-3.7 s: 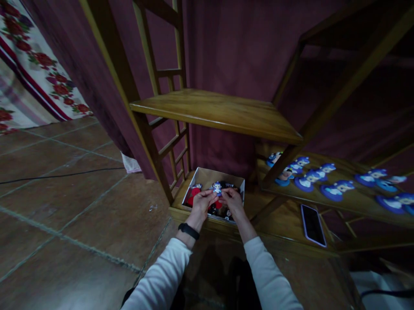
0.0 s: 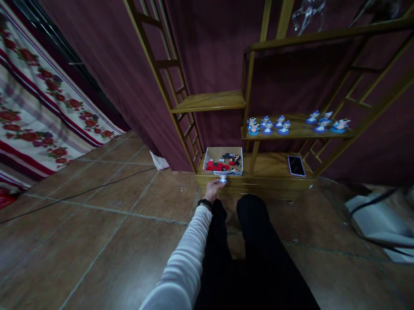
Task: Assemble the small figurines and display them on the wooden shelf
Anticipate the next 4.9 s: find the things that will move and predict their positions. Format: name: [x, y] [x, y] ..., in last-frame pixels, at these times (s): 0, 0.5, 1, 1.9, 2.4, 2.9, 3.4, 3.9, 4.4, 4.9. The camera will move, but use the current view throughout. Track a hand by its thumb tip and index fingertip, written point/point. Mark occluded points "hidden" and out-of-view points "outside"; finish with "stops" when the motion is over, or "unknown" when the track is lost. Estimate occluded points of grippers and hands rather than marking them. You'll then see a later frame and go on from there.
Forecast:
left hand: [226, 183]/[224, 180] [227, 183]/[224, 179] [232, 186]/[230, 181] stops

